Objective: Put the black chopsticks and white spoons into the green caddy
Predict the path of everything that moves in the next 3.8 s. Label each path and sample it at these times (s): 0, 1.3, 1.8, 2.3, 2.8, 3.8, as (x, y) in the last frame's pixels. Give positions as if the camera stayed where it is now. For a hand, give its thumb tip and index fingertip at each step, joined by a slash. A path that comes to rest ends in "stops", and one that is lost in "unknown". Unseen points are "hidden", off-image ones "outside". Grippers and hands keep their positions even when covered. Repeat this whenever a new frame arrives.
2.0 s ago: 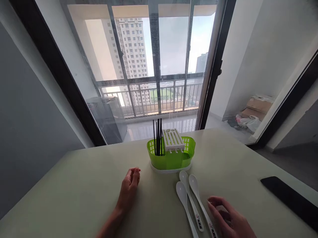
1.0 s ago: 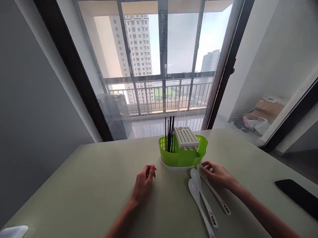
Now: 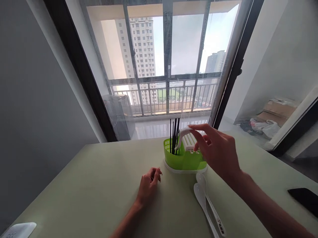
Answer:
white plastic spoon: (182, 137) (178, 155) stops
white plastic spoon: (206, 211) (206, 211) (206, 211) (206, 211) (206, 214) (186, 176)
right hand: (192, 133)/(189, 129) (183, 157)/(181, 156) (206, 171)/(202, 171) (205, 190)/(195, 182) (205, 200)/(192, 186) (183, 158)/(182, 158)

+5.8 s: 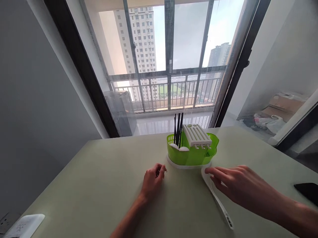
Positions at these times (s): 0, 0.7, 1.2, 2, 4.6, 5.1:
white plastic spoon: (216, 198) (215, 197) (196, 198) (175, 133) (202, 130) (202, 130)
green utensil caddy: (192, 148) (192, 148) (192, 148) (192, 148) (218, 140) (219, 138)
right hand: (216, 177)/(212, 180) (204, 181)/(209, 184) (185, 184)/(191, 194) (174, 128)/(169, 122) (217, 122)/(212, 121) (190, 167)/(186, 172)

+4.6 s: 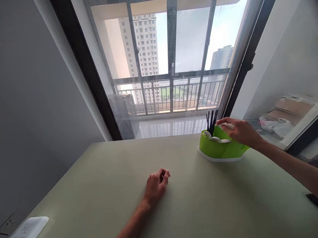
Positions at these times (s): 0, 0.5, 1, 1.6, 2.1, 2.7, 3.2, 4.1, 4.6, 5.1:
right hand: (222, 126)/(217, 125) (194, 172)/(190, 177) (191, 175)/(187, 179) (190, 175)/(187, 178) (190, 175)/(186, 179) (190, 175)/(186, 178) (189, 175)/(185, 178) (189, 175)/(184, 178) (190, 171)/(187, 174) (225, 157)/(224, 159)

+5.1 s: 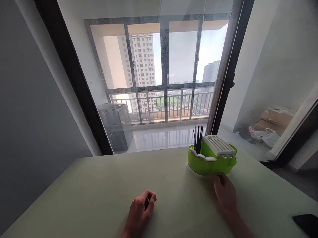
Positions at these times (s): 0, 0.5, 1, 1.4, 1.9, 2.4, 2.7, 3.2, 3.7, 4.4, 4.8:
green utensil caddy: (212, 159) (212, 159) (211, 158) (205, 160) (191, 164) (181, 171) (178, 172) (175, 174) (178, 173) stops
bunch of black chopsticks: (198, 140) (198, 140) (198, 140) (198, 140) (198, 140) (198, 140) (198, 140) (198, 140) (198, 140) (165, 152) (165, 151)
left hand: (156, 195)/(155, 206) (157, 194)/(155, 205) (157, 194)/(155, 206) (157, 194)/(155, 206) (157, 195)/(156, 206) (158, 198)/(157, 208) (162, 214)/(161, 223) (167, 227)/outside (155, 154)/(154, 157) (169, 143)/(166, 143) (165, 137)/(162, 139)
right hand: (214, 177)/(214, 179) (221, 177)/(228, 166) (219, 176)/(226, 165) (214, 175)/(220, 164) (206, 177)/(207, 166) (197, 182)/(196, 181) (192, 186)/(191, 184) (193, 187)/(191, 183) (181, 208)/(190, 222) (177, 206)/(187, 220) (177, 206)/(185, 220)

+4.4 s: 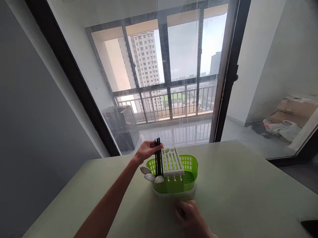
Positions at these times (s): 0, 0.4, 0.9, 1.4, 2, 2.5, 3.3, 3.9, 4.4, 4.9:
white plastic spoon: (159, 180) (159, 180) (159, 180) (159, 180) (159, 180) (159, 180) (159, 180) (161, 180) (161, 179) (157, 170)
bunch of black chopsticks: (158, 157) (156, 157) (112, 177) outside outside outside outside stops
left hand: (165, 146)/(163, 146) (159, 141)/(159, 142) (113, 146)/(113, 147) (115, 198)/(113, 206) (116, 212)/(107, 213) (109, 215)/(99, 216) (159, 193)/(155, 172) (164, 184)/(163, 176) (164, 181)/(160, 174) (157, 170)/(156, 167)

